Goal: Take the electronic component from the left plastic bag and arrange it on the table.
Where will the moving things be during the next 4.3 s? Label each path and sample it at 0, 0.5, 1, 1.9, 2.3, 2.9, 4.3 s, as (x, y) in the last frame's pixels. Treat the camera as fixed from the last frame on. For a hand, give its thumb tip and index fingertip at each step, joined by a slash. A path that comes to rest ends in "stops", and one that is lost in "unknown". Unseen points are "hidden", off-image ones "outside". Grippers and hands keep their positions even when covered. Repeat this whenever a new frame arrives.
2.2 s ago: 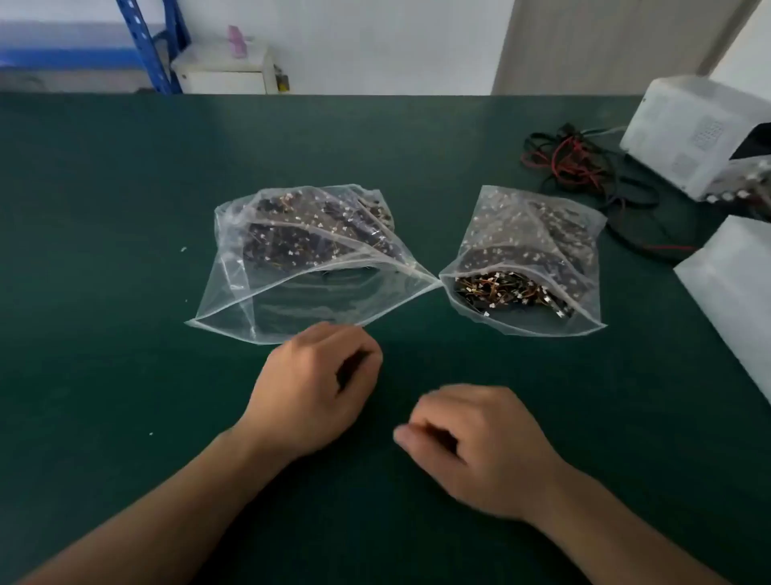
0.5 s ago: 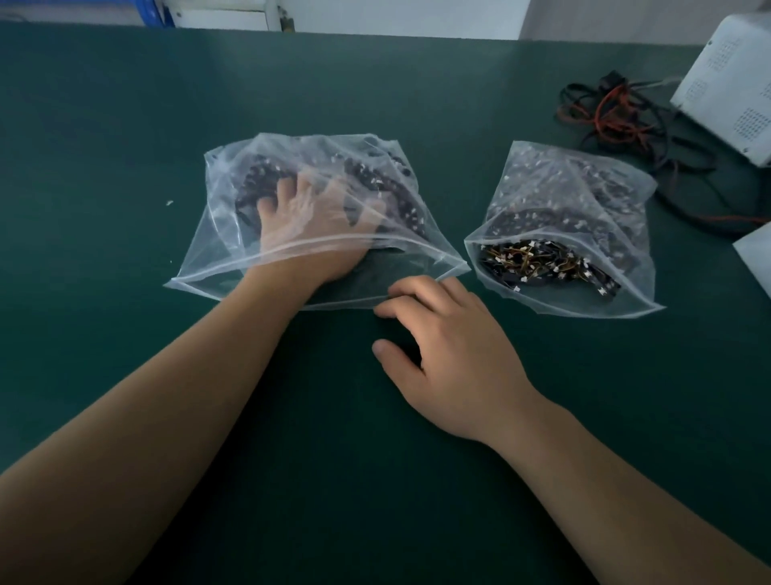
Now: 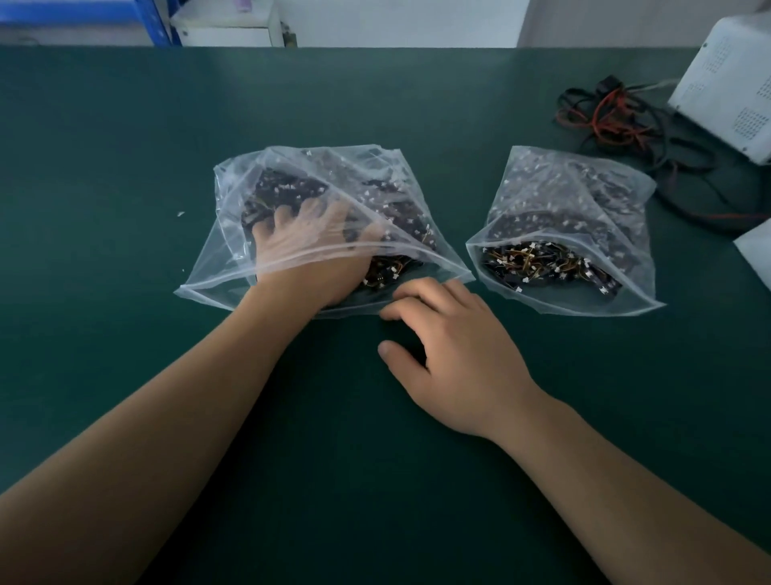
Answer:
left hand: (372, 224)/(348, 222) (375, 298)/(381, 270) (373, 331)/(377, 330) (395, 350)/(405, 340) (364, 331)/(381, 315) (357, 353)/(382, 352) (364, 340)/(369, 329)
right hand: (384, 341)/(387, 314) (397, 330)/(398, 277) (394, 330)/(390, 285) (436, 360)/(435, 350) (422, 361)/(412, 349) (439, 347)/(415, 337) (433, 332)/(432, 333)

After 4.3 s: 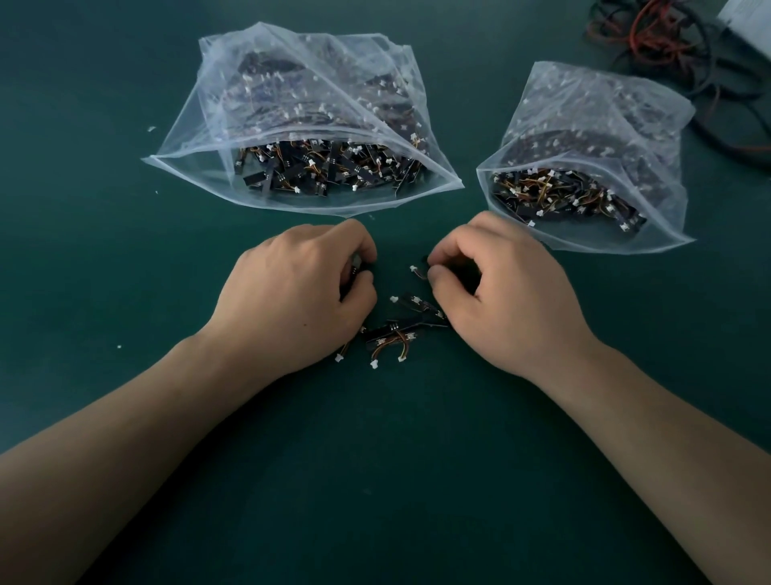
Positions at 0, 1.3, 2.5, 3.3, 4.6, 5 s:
black circuit strip with orange wires: (354, 265) (373, 273) hidden (385, 262) (363, 270) (361, 258)
black circuit strip with orange wires: (423, 270) (417, 301) (426, 279) (412, 268) (413, 261) (411, 256)
left hand: (360, 273)/(365, 261) (353, 273)/(382, 265) (383, 270)/(388, 254) (381, 268)/(396, 230) (324, 244)/(341, 215) (369, 260)/(373, 244)
right hand: (435, 267)/(434, 267) (443, 308)/(411, 295) (431, 301)/(421, 270) (412, 285)/(408, 250) (421, 274)/(407, 248) (402, 263)/(425, 234)

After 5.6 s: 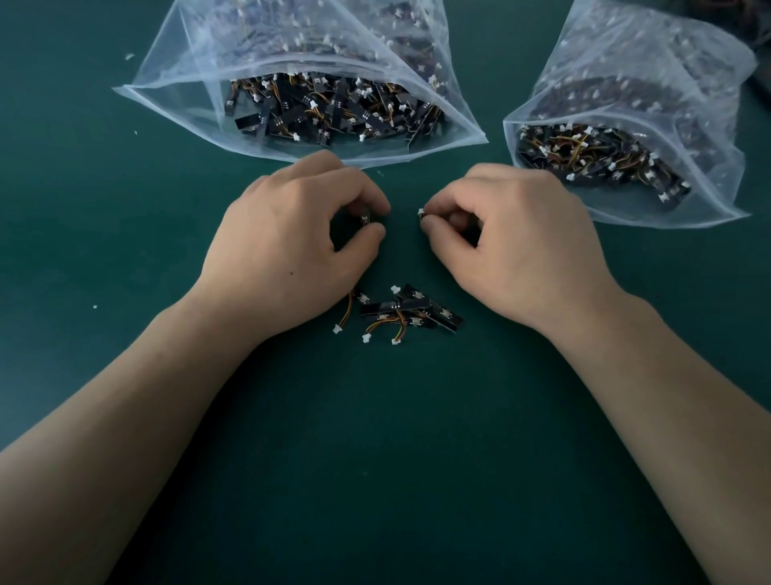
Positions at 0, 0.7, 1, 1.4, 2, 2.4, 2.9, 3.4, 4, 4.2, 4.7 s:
black circuit strip with orange wires: (365, 220) (373, 224) (374, 224) (387, 248) (388, 249) (380, 236) (382, 230) (386, 219) (391, 239) stops
black circuit strip with orange wires: (423, 216) (425, 213) (430, 197) (428, 202) (426, 209) (424, 214) (440, 219) (422, 219) (421, 234) stops
black circuit strip with orange wires: hidden hidden hidden hidden hidden hidden hidden hidden (417, 304) (418, 302) (412, 286)
left hand: (373, 223)/(384, 208) (383, 222)/(392, 214) (380, 222)/(390, 214) (390, 214)/(390, 218) (387, 219)/(381, 224) (352, 196)/(371, 177) (398, 222)/(367, 220) (398, 224)/(388, 197) (399, 296)/(394, 292) (398, 307)/(389, 306) (416, 302)/(399, 292)
right hand: (431, 216)/(425, 218) (437, 203)/(436, 217) (444, 192)/(446, 207) (418, 215)/(421, 217) (411, 222)/(405, 221) (437, 210)/(443, 216) (469, 227)/(443, 218) (415, 240)/(429, 232) (438, 321)/(455, 292) (447, 310)/(454, 300) (457, 300)/(489, 306)

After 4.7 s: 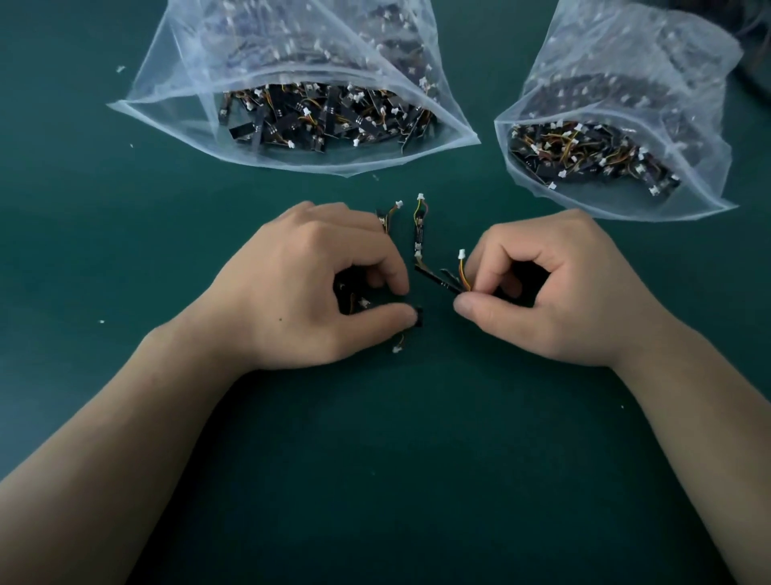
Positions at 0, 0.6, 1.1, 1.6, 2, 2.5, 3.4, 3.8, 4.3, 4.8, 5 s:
black circuit strip with orange wires: (411, 289) (403, 270) (361, 223) (368, 218) (370, 221) (371, 225) (369, 225) (372, 228) (363, 225) (369, 252) (370, 251)
black circuit strip with orange wires: (441, 280) (432, 260) (459, 226) (459, 229) (460, 234) (468, 240) (465, 217) (454, 238) (463, 225) (458, 236) (470, 258)
left hand: (415, 305)/(399, 295) (384, 230)/(393, 234) (336, 195)/(341, 212) (334, 181)/(337, 204) (336, 185)/(339, 208) (338, 188)/(340, 209) (344, 196)/(346, 213) (347, 196)/(352, 214) (339, 189)/(353, 190) (351, 211)/(353, 190) (339, 201)/(344, 192)
right hand: (456, 300)/(487, 305) (433, 272)/(464, 271) (468, 223)/(464, 224) (468, 222)/(470, 237) (471, 250)/(474, 244) (497, 252)/(496, 235) (481, 210)/(483, 225) (462, 237)/(471, 246) (454, 225)/(474, 242) (474, 249)/(464, 242) (477, 247)/(453, 236)

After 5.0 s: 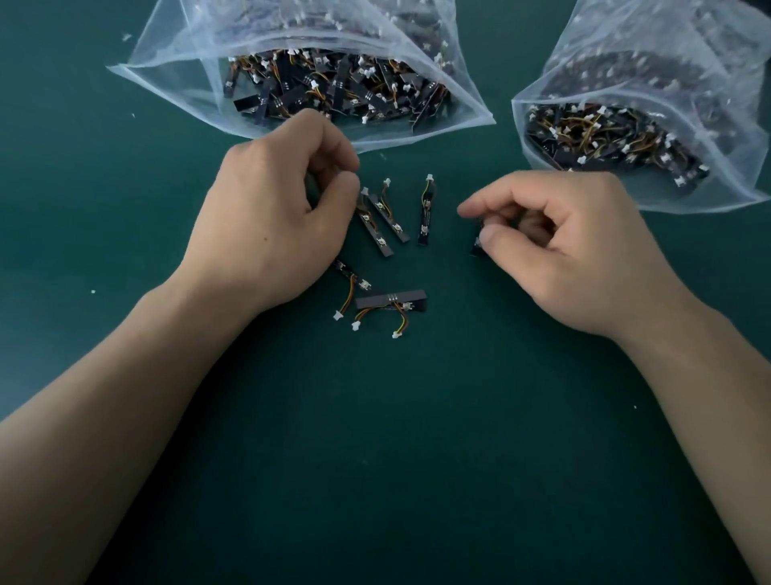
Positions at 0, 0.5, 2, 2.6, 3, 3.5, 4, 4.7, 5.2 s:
black circuit strip with orange wires: (375, 232) (367, 214) (370, 210) (372, 226) (373, 239) (370, 227) stops
black circuit strip with orange wires: (479, 242) (490, 188) (437, 214) stops
black circuit strip with orange wires: (392, 298) (392, 298) (392, 298) (392, 298) (392, 298) (389, 299) (392, 301) (415, 253) (434, 226)
left hand: (344, 177)/(349, 168) (363, 203)/(362, 190) (414, 220)/(397, 195) (380, 206)/(381, 205) (366, 205)/(328, 240) (349, 185)/(289, 221) (361, 185)/(336, 239) (404, 254)/(425, 229) (413, 213)/(398, 210)
right hand: (487, 231)/(462, 218) (470, 230)/(462, 228) (448, 223)/(447, 224) (454, 223)/(445, 221) (450, 223)/(456, 234) (420, 302)/(418, 289) (423, 298)/(423, 294) (444, 232)/(450, 255) (438, 246)/(430, 222)

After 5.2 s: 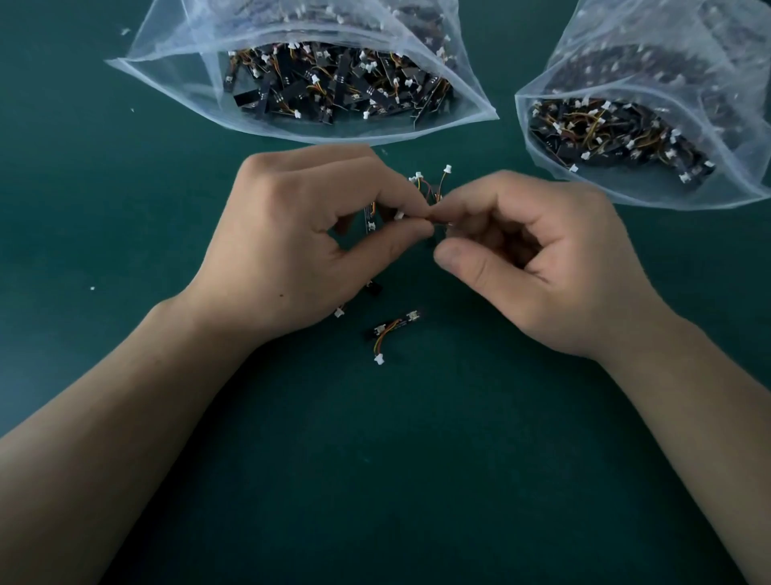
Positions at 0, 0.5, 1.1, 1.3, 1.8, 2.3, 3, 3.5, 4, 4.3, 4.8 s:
black circuit strip with orange wires: (436, 222) (439, 217) (462, 222) (457, 224) (516, 166) (478, 210) (467, 212) (461, 198) stops
black circuit strip with orange wires: (395, 323) (395, 323) (395, 323) (395, 323) (395, 323) (395, 323) (395, 323) (399, 301) (425, 246) (418, 255) (427, 275)
left hand: (415, 209)/(400, 206) (405, 215)/(408, 209) (416, 221)/(410, 217) (405, 213)/(404, 208) (365, 172)/(382, 149) (331, 257)/(349, 254) (322, 236)/(359, 237) (349, 242)/(369, 260) (399, 228)/(385, 249) (394, 222)/(367, 262) (345, 161)/(359, 217)
right hand: (440, 243)/(432, 219) (464, 218)/(462, 219) (451, 226)/(446, 224) (449, 229)/(443, 216) (527, 167)/(524, 173) (492, 207)/(487, 209) (488, 212)/(473, 209) (428, 291)/(436, 296) (452, 245)/(462, 260) (428, 257)/(433, 263) (440, 274)/(461, 291)

